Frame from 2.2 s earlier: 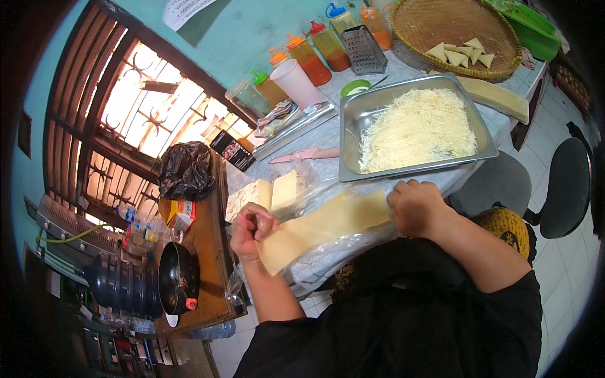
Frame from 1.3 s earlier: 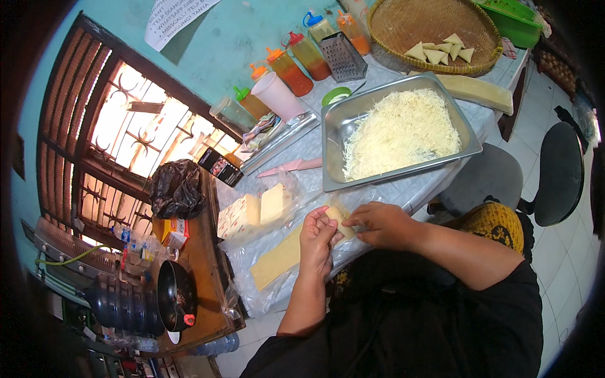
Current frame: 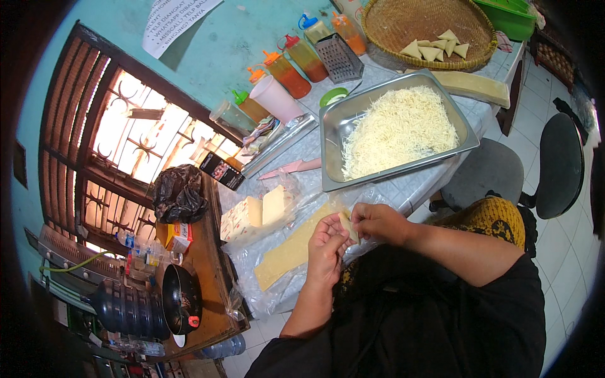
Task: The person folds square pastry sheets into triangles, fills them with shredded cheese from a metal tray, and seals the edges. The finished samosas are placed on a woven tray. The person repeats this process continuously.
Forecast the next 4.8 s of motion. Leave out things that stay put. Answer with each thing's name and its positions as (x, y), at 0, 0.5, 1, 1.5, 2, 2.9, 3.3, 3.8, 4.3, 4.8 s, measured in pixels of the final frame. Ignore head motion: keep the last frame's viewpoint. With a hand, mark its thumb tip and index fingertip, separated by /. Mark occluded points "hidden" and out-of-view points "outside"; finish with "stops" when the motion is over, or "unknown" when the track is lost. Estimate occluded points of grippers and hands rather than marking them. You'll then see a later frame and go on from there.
thin pastry sheet (samosa wrapper): (347, 225) (347, 228) (346, 229) (350, 230) (344, 229) (474, 121) (399, 181) (398, 173) (399, 154) (386, 165)
left hand: (346, 229)/(340, 216) (347, 228)/(343, 225) (341, 231)/(340, 229) (343, 238)/(340, 236) (320, 239)/(325, 224) (242, 249)/(229, 244) (357, 243)/(320, 197) (379, 189)/(375, 150) (361, 152)/(388, 134) (344, 143)/(389, 141)
right hand: (353, 227)/(355, 226) (351, 228)/(357, 224) (351, 220)/(354, 223) (354, 225)/(359, 219) (354, 218)/(351, 217) (487, 92)/(464, 87) (422, 147)/(399, 141) (414, 162)/(395, 144) (410, 147)/(405, 129) (397, 164)/(391, 151)

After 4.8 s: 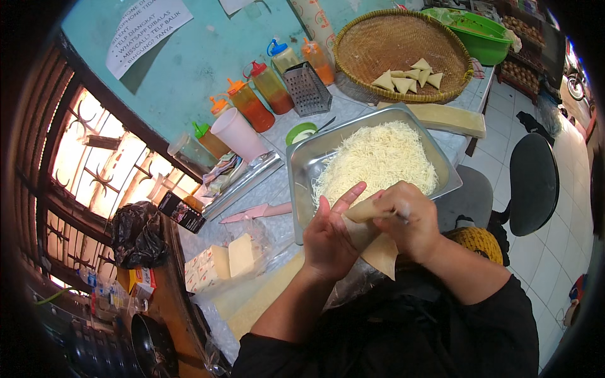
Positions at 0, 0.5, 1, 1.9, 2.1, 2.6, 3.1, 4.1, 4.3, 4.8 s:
thin pastry sheet (samosa wrapper): (369, 217) (382, 203) (361, 215) (363, 215) (390, 226) (392, 246) (297, 173) (339, 169) stops
left hand: (322, 195)/(367, 187) (349, 206)/(380, 192) (326, 194)/(368, 189) (317, 200)/(349, 182) (342, 215)/(379, 206) (393, 267)/(406, 238) (322, 204)/(309, 162) (352, 189)/(335, 157) stops
right hand: (381, 216)/(376, 205) (397, 196)/(395, 185) (381, 237)/(379, 235) (382, 216)/(372, 176) (404, 213)/(381, 184) (396, 236)/(379, 221) (410, 188)/(412, 182) (387, 165)/(374, 159) (381, 133)/(368, 130) (347, 146)/(324, 138)

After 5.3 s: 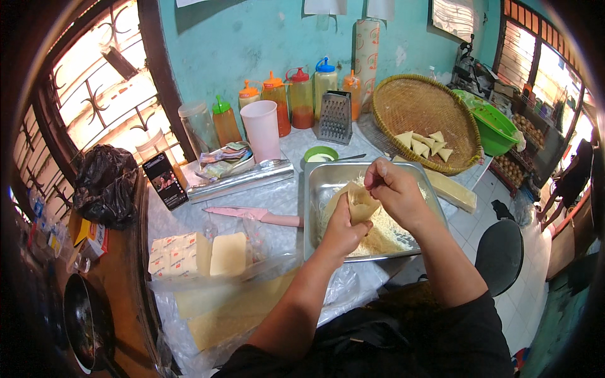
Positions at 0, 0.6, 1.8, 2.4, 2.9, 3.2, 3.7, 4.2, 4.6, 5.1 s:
thin pastry sheet (samosa wrapper): (360, 204) (355, 203) (367, 208) (364, 217) (371, 215) (368, 212) (362, 211) (375, 194) (359, 198) (371, 213)
left hand: (371, 223)/(361, 190) (362, 207)/(359, 194) (370, 229)/(368, 198) (379, 223)/(378, 211) (377, 225)/(380, 206) (375, 216)/(378, 203) (362, 208)/(365, 199) (370, 193)/(373, 182) (360, 204)/(359, 189) (382, 232)/(378, 200)
right hand: (372, 193)/(368, 186) (392, 214)/(389, 209) (387, 193)/(378, 188) (376, 209)/(368, 202) (375, 200)/(368, 195) (376, 200)/(365, 192) (397, 204)/(391, 206) (392, 244)/(379, 233) (396, 242)/(393, 239) (398, 202)/(398, 193)

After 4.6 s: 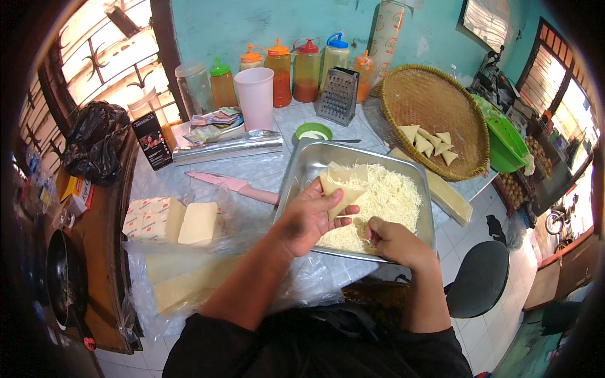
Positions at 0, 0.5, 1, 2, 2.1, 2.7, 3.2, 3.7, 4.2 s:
thin pastry sheet (samosa wrapper): (342, 187) (352, 206) (349, 209) (350, 207) (351, 206) (347, 197) (369, 210) (375, 213) (381, 220)
left hand: (342, 195)/(345, 177) (361, 229)/(364, 192) (359, 230)/(364, 198) (363, 218)/(369, 207) (363, 217)/(370, 206) (348, 199)/(352, 187) (362, 220)/(370, 201) (360, 212)/(370, 202) (357, 204)/(372, 204)
right hand: (376, 241)/(374, 236) (384, 201)/(385, 191) (376, 208)/(371, 196) (370, 212)/(364, 192) (371, 212)/(365, 192) (371, 228)/(369, 227) (380, 232)/(368, 176) (364, 225)/(367, 191) (373, 222)/(371, 195)

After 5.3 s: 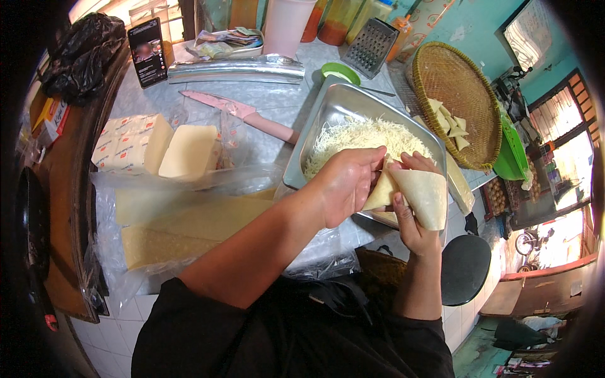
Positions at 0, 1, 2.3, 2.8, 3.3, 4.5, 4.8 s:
thin pastry sheet (samosa wrapper): (408, 194) (411, 196) (424, 180) (401, 182) (378, 182) (342, 152) (349, 153)
left hand: (382, 147)/(401, 160) (387, 152)/(405, 165) (387, 137)/(407, 168) (399, 175)/(406, 190) (375, 156)/(381, 168) (302, 121)/(307, 108) (308, 126)/(312, 110)
right hand: (394, 194)/(396, 166) (397, 197)/(394, 170) (423, 191)/(422, 164) (403, 195)/(387, 187) (380, 200)/(378, 183) (311, 165)/(330, 142) (320, 165)/(341, 141)

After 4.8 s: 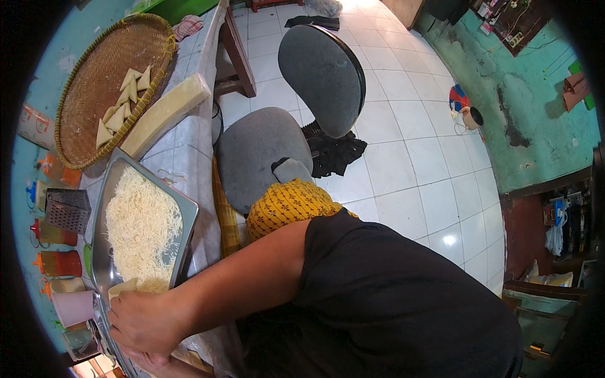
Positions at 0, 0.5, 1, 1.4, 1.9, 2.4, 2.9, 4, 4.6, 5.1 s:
thin pastry sheet (samosa wrapper): (137, 286) (110, 316) (114, 309) (113, 309) (114, 316) (134, 323) (144, 318) (106, 315) (110, 324) (109, 321)
small metal spoon: (89, 244) (89, 244) (89, 244) (89, 244) (89, 244) (89, 244) (89, 244) (91, 250) (102, 233) (90, 235)
left hand: (127, 329)/(118, 314) (127, 343)/(121, 321) (127, 312)/(116, 291) (127, 315)/(114, 290) (127, 340)/(105, 305) (130, 326)/(119, 296) (116, 326)/(126, 290) (103, 325)/(104, 313) (105, 332)/(108, 323) (107, 331)/(107, 321)
right hand: (144, 349)/(124, 329) (122, 323)/(108, 305) (139, 312)/(104, 301) (148, 314)/(99, 297) (121, 318)/(121, 319) (147, 325)/(101, 323) (158, 315)/(122, 315) (90, 249)/(90, 236) (102, 224)/(101, 218) (99, 220)/(93, 215)

